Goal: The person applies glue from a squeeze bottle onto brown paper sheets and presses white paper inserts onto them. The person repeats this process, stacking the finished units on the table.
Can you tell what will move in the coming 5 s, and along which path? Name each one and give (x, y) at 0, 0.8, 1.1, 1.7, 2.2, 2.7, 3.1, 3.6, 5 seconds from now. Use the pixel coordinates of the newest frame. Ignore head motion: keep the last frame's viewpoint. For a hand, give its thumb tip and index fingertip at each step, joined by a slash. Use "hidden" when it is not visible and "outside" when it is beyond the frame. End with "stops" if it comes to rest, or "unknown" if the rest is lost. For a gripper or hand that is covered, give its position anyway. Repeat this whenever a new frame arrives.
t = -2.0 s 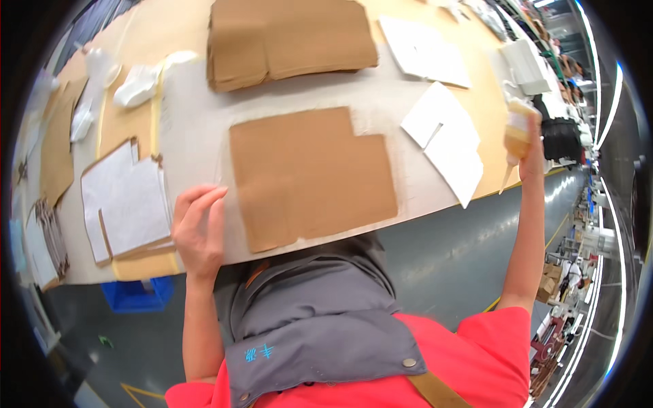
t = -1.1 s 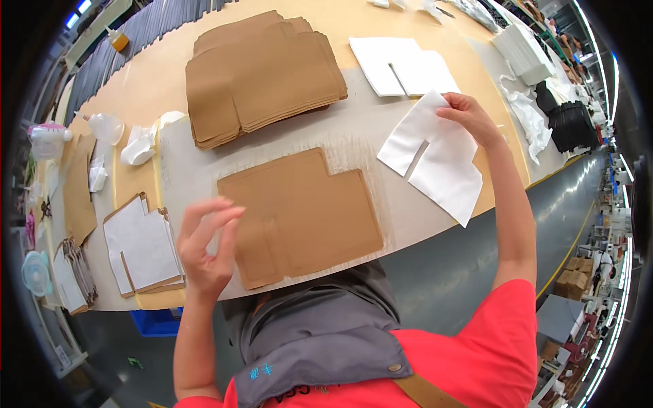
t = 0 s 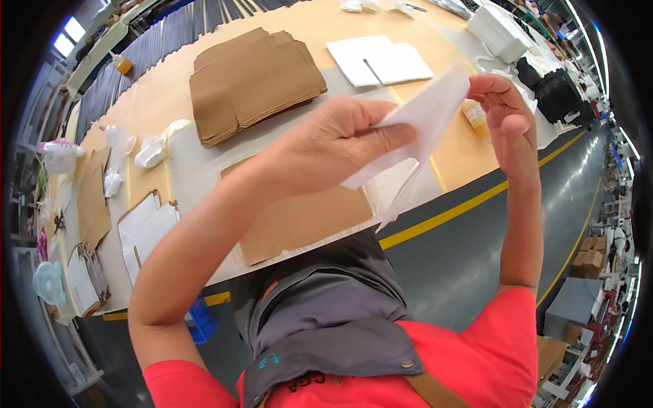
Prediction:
thin bunch of white slotted sheets: (416, 131) (283, 215) (288, 205) (288, 194) (290, 195) (291, 196) (289, 196) stops
left hand: (412, 136)/(417, 146) (236, 233)/(242, 211) (245, 215)/(249, 201) (244, 200)/(249, 188) (246, 201)/(252, 189) (245, 203)/(247, 191) (247, 208)/(233, 187) (252, 211)/(240, 190) (256, 214)/(234, 190)
right hand: (509, 121)/(466, 84) (350, 207)/(342, 200) (350, 194)/(347, 183) (346, 181)/(347, 170) stops

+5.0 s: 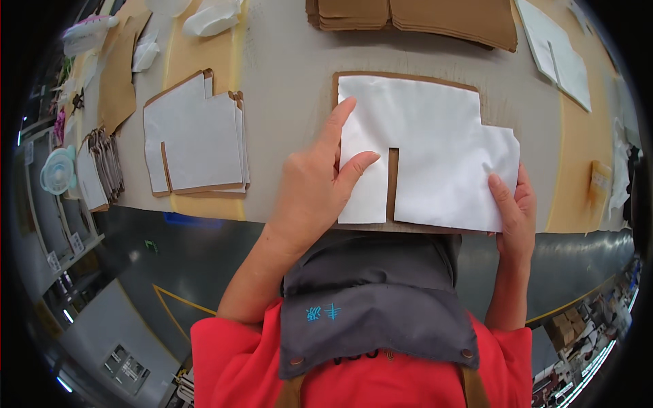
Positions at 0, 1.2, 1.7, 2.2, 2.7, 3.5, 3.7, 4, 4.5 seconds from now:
thin bunch of white slotted sheets: (421, 151) (419, 153) (434, 148) (409, 137) (404, 135) (415, 143) stops
left hand: (369, 156)/(346, 106) (358, 184)/(351, 176) (414, 180)/(425, 148) (469, 183)/(489, 160) (470, 187)/(505, 158) (402, 140)/(408, 86) (386, 127)/(384, 71) (378, 190)/(387, 124) (379, 214)/(389, 150)
right hand: (494, 173)/(492, 154) (497, 174)/(501, 153) (500, 193)/(514, 163) (494, 195)/(511, 166) (472, 231)/(480, 206) (415, 151)/(434, 87) (426, 143)/(449, 82) (413, 234)/(432, 153) (407, 236)/(426, 153)

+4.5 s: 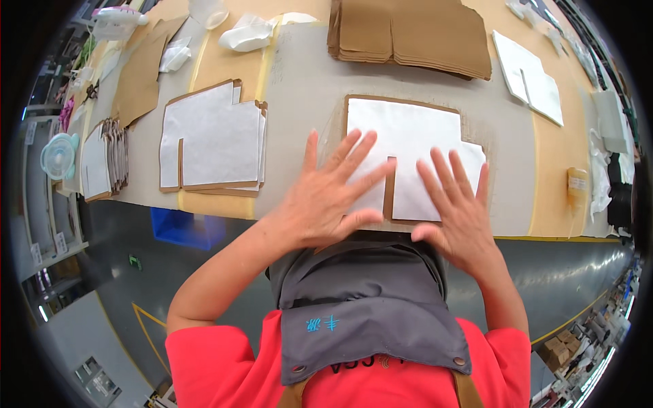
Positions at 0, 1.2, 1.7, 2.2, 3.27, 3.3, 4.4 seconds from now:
thin bunch of white slotted sheets: (410, 155) (408, 165) (405, 159) (410, 157) (559, 269) (567, 261) (535, 179)
left hand: (380, 215)/(390, 160) (329, 119)/(336, 102) (331, 131)/(356, 111) (342, 127)/(366, 120) (325, 117)/(361, 101) (325, 117)/(361, 100) (350, 222)/(378, 205)
right hand: (405, 235)/(421, 163) (386, 114)/(384, 107) (390, 117)/(387, 110) (395, 128)/(393, 109) (605, 276)/(617, 259) (615, 257)/(625, 238) (415, 252)/(416, 204)

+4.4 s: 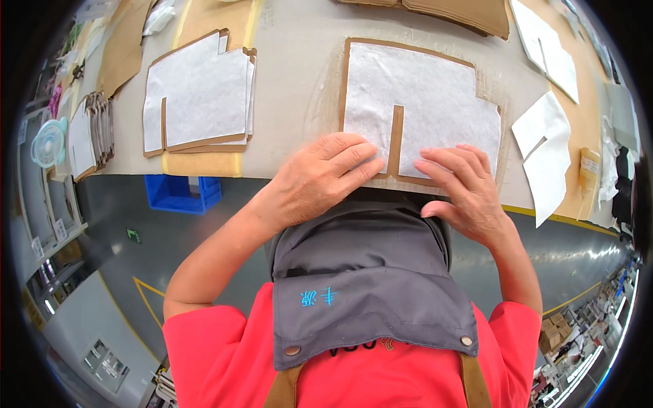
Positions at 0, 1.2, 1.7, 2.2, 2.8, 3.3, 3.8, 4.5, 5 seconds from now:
brown paper sheet: (398, 119) (398, 119) (398, 119) (398, 119) (398, 119) (398, 119) (431, 125) (418, 115) (396, 91)
white paper insert: (418, 112) (418, 112) (418, 112) (418, 112) (418, 112) (418, 112) (438, 125) (422, 116) (396, 88)
left hand: (347, 180)/(380, 161) (337, 84)/(374, 58) (336, 176)/(369, 162) (347, 185)/(379, 165) (347, 176)/(371, 148) (404, 180)/(421, 119) (434, 177)/(453, 122) (361, 180)/(356, 101) (322, 107)/(324, 75)
right hand: (420, 215)/(422, 161) (382, 96)/(387, 52) (395, 208)/(386, 162) (408, 216)/(406, 166) (421, 199)/(426, 141) (465, 74)/(463, 55) (447, 68)/(463, 59) (456, 85)/(463, 75) (496, 59)/(479, 35)

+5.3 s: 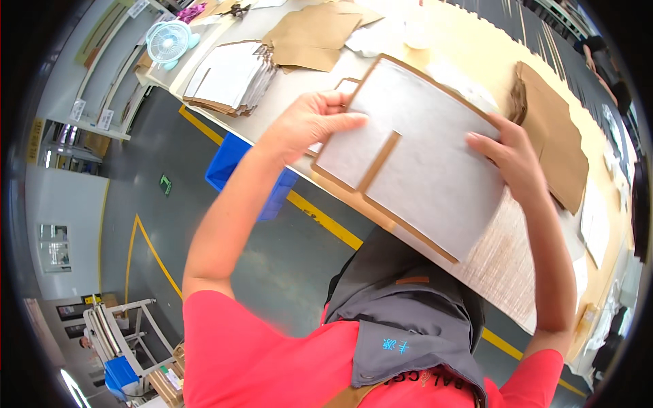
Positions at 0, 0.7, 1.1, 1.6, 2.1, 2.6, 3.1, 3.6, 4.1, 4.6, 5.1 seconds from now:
glue squeeze bottle: (586, 321) (586, 321) (586, 321) (586, 321) (586, 321) (586, 321) (586, 321) (586, 321) (586, 321) (587, 319) (601, 333)
brown paper sheet: (413, 155) (386, 143) stops
white paper insert: (415, 155) (388, 142) stops
brown paper sheet: hidden hidden hidden (553, 142) (552, 143) (556, 133) (571, 140) (538, 217) (502, 250) stops
left hand: (365, 121)/(369, 110) (458, 332)/(501, 335) (465, 315)/(499, 329) (444, 230)/(473, 230) (465, 211)/(488, 216) (506, 151)/(510, 149) (560, 125)/(556, 118) (531, 191)/(534, 178) (484, 224)/(490, 194) (495, 273)/(517, 243) (469, 292)/(491, 258)
right hand: (470, 138)/(471, 122) (497, 179)/(501, 154) (548, 185)/(551, 172) (523, 160)/(525, 158) (522, 161)/(523, 158) (535, 150)/(533, 154) (558, 178)/(568, 171) (575, 248)/(567, 241) (539, 265)/(542, 266) (587, 309)/(597, 314) (607, 338)/(604, 323)

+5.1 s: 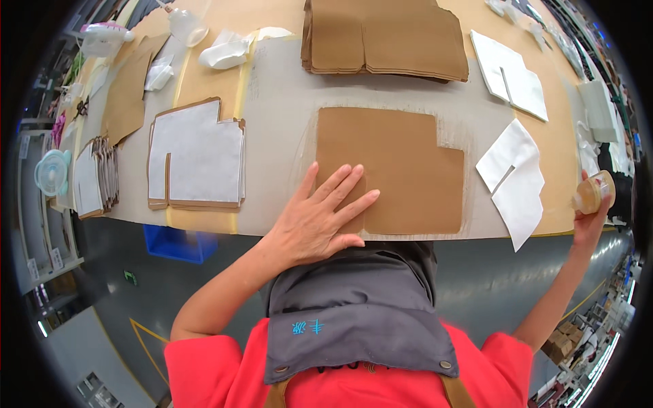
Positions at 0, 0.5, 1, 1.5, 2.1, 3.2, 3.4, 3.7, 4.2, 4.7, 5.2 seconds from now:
glue squeeze bottle: (594, 192) (460, 138) (399, 141) (418, 151) (476, 166) (511, 193) (521, 195) (524, 209) (519, 248) (514, 264) (483, 259)
left hand: (364, 242)/(372, 191) (333, 201)/(333, 175) (336, 205)/(335, 178) (333, 204)/(335, 178) (326, 201)/(331, 181) (320, 197)/(327, 179) (318, 198)/(326, 180) (315, 193)/(324, 177) (315, 188)/(325, 175) stops
right hand: (605, 195)/(592, 176) (457, 169)/(488, 110) (365, 192)/(417, 107) (381, 197)/(437, 128) (444, 201)/(498, 147) (498, 212)/(531, 177) (511, 207)/(541, 182) (518, 222)/(544, 196) (514, 263)/(540, 234) (517, 281)/(526, 255) (494, 275)/(492, 248)

